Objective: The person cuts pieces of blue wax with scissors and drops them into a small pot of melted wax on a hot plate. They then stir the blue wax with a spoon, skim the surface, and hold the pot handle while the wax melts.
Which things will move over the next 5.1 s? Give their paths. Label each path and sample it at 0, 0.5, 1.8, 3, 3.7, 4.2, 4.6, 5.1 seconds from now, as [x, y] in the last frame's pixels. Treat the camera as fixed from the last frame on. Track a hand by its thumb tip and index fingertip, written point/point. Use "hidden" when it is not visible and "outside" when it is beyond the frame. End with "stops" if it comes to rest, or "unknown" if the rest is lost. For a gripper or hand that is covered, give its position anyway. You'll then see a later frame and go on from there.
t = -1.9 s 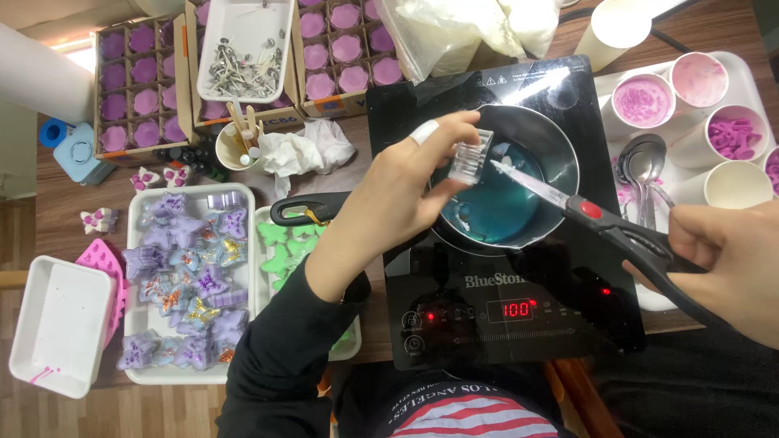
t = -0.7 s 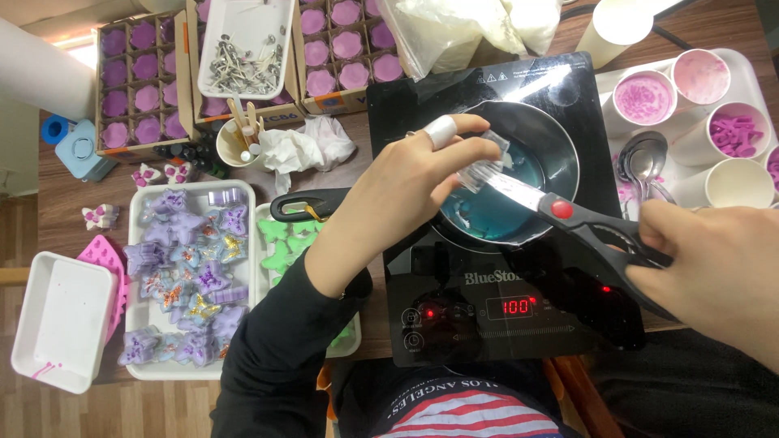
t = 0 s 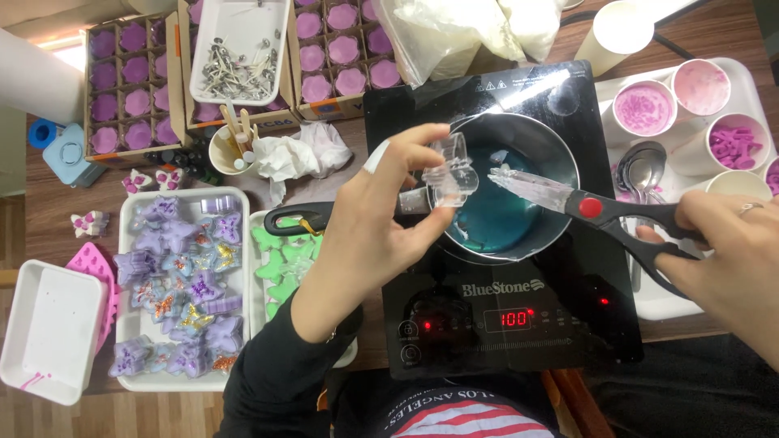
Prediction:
black scissors with red pivot: [606, 212] [605, 214] [586, 270] [592, 236] [610, 233] [599, 219] [591, 230] [586, 233]
clear plastic butterfly mold: [449, 170] [454, 189] [441, 261] [423, 239] [456, 186] [504, 159] [506, 164] [500, 167]
left hand: [450, 203]/[433, 161] [455, 216]/[444, 162] [463, 296]/[430, 223] [438, 263]/[411, 213] [489, 228]/[471, 138] [508, 199]/[538, 119] [504, 202]/[537, 125] [497, 198]/[542, 137]
right hand: [641, 232]/[685, 233] [642, 236]/[682, 236] [600, 318]/[639, 305] [597, 279]/[605, 297] [616, 295]/[646, 288] [604, 263]/[653, 267] [597, 269]/[654, 266] [613, 274]/[657, 266]

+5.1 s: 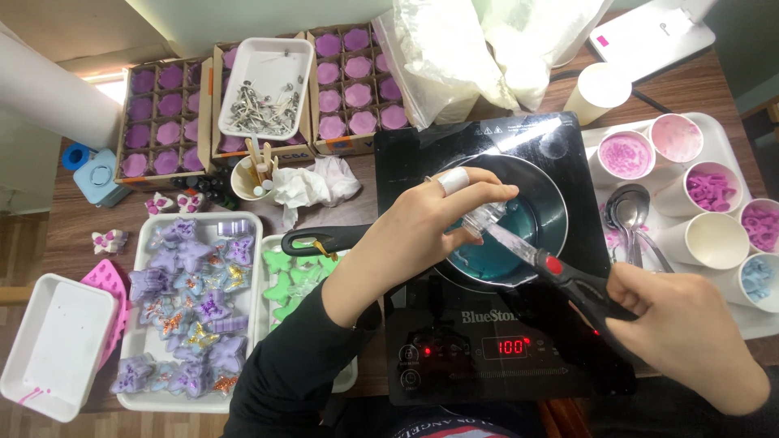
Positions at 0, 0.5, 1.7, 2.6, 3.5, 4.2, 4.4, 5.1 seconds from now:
black scissors with red pivot: [567, 275] [562, 269] [577, 259] [584, 265] [582, 248] [607, 245] [605, 248] [607, 263]
left hand: [482, 242]/[517, 192] [471, 234]/[524, 197] [476, 213]/[519, 194] [476, 211]/[521, 198] [482, 241]/[506, 192] [483, 195]/[483, 199] [489, 202]/[487, 203] [496, 239]/[494, 183]
right hand: [594, 314]/[632, 307] [590, 304]/[621, 295] [578, 289]/[623, 290] [606, 291]/[630, 284] [622, 289]/[647, 282] [652, 305]/[675, 299] [640, 311]/[667, 306] [620, 310]/[666, 315]

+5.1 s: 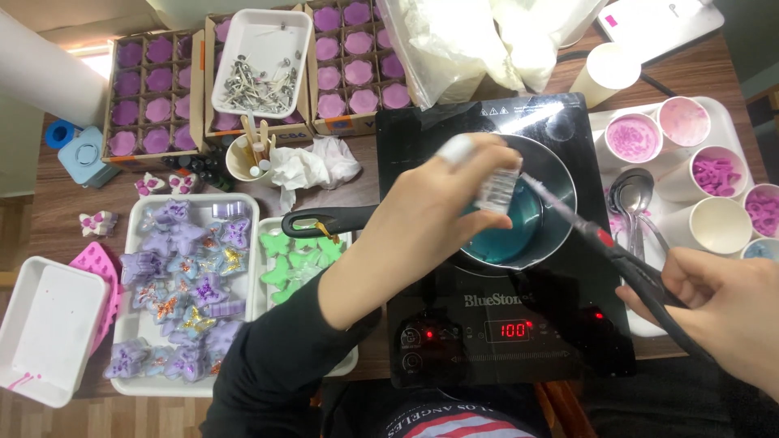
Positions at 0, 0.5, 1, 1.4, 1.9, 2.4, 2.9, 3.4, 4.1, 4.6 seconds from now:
black scissors with red pivot: [616, 251] [590, 248] [506, 307] [417, 304] [361, 302] [340, 302] [430, 321] [627, 312] [692, 266] [689, 257]
clear plastic butterfly mold: [497, 187] [466, 231] [374, 282] [306, 302] [291, 314] hidden hidden hidden hidden hidden
left hand: [511, 223]/[513, 163] [480, 264]/[456, 213] [382, 304]/[359, 267] [322, 318]/[287, 300] [296, 319]/[268, 305] [297, 324]/[274, 307] [418, 373]/[407, 343] [658, 417]/[672, 323] [725, 402]/[724, 332] [716, 402]/[717, 336]
right hand: [627, 298]/[675, 303] [594, 300]/[620, 303] [505, 337]/[542, 329] [427, 331]/[460, 316] [372, 330]/[396, 314] [354, 337]/[375, 322] [442, 354]/[450, 331] [618, 349]/[644, 331] [694, 307]/[711, 306] [702, 297]/[725, 294]

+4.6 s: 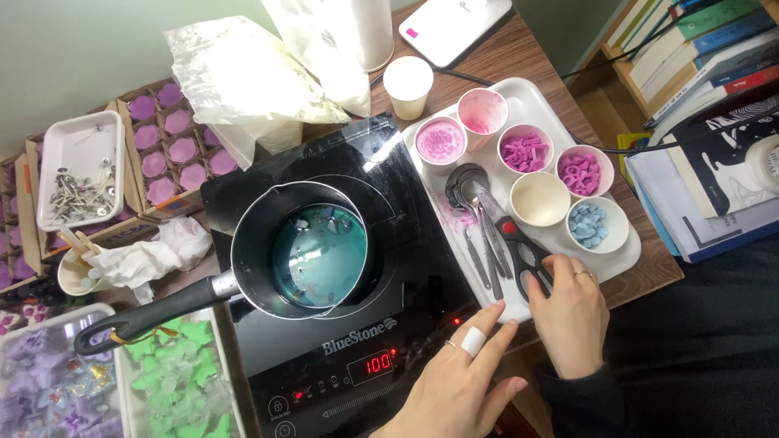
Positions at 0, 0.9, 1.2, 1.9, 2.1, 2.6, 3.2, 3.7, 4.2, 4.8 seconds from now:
large metal spoon: [480, 209] [480, 209] [480, 209] [491, 219] [486, 223] [430, 244] [388, 280] [323, 311] [322, 306] [418, 254]
small metal spoon: hidden hidden hidden hidden hidden [448, 269] [506, 218] [498, 223] [484, 218] [484, 218]
left hand: [521, 390]/[508, 325] [505, 383]/[490, 324] [498, 380]/[482, 319] [486, 354]/[469, 305] [488, 337]/[476, 289] [456, 310]/[445, 309] [397, 346]/[405, 357] [309, 380]/[318, 401] [299, 389]/[317, 397] outside/[287, 410]
right hand: [529, 276]/[547, 266] [490, 254]/[502, 257] [491, 252]/[505, 255] [516, 252]/[517, 256] [513, 269]/[509, 271] [467, 299]/[463, 297] [522, 251]/[526, 249] [503, 260]/[519, 247] [389, 431]/[385, 411] [463, 294]/[461, 282]

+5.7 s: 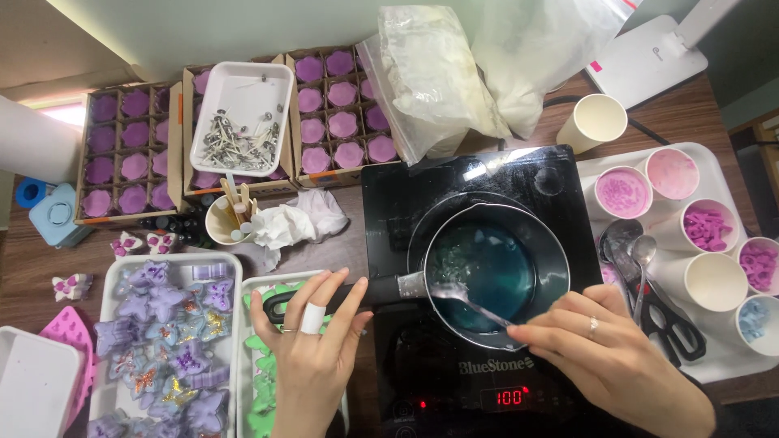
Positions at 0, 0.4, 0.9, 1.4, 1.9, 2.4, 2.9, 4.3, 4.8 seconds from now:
large metal spoon: [484, 313] [526, 317] [485, 282] [511, 276] [524, 333] [531, 265] [576, 261] [547, 253] [518, 316]
left hand: [368, 314]/[361, 283] [365, 315]/[361, 284] [386, 319]/[382, 285] [380, 320]/[382, 285] [382, 318]/[382, 283] [384, 318]/[383, 285] [376, 313]/[372, 287] [378, 314]/[374, 288] [377, 320]/[373, 286]
right hand: [532, 355]/[515, 331] [578, 352]/[565, 334] [525, 319]/[505, 296] [552, 318]/[531, 290] [572, 369]/[554, 355] [566, 298]/[558, 276] [643, 296]/[636, 281] [577, 283]/[570, 266] [558, 328]/[552, 314]

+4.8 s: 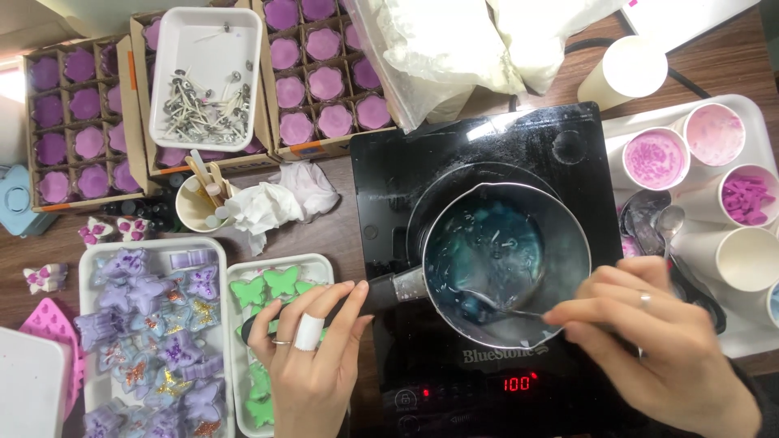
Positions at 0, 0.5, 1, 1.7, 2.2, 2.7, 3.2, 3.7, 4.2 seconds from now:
large metal spoon: [521, 314] [559, 246] [535, 276] [535, 259] [551, 282] [541, 304] [566, 253] [570, 289] [541, 301]
right hand: [565, 328]/[559, 314] [595, 279]/[590, 264] [574, 310]/[567, 293] [576, 299]/[566, 275] [597, 316]/[587, 297] [588, 329]/[581, 316] [607, 280]/[603, 268] [626, 298]/[621, 291] [597, 305]/[590, 299]

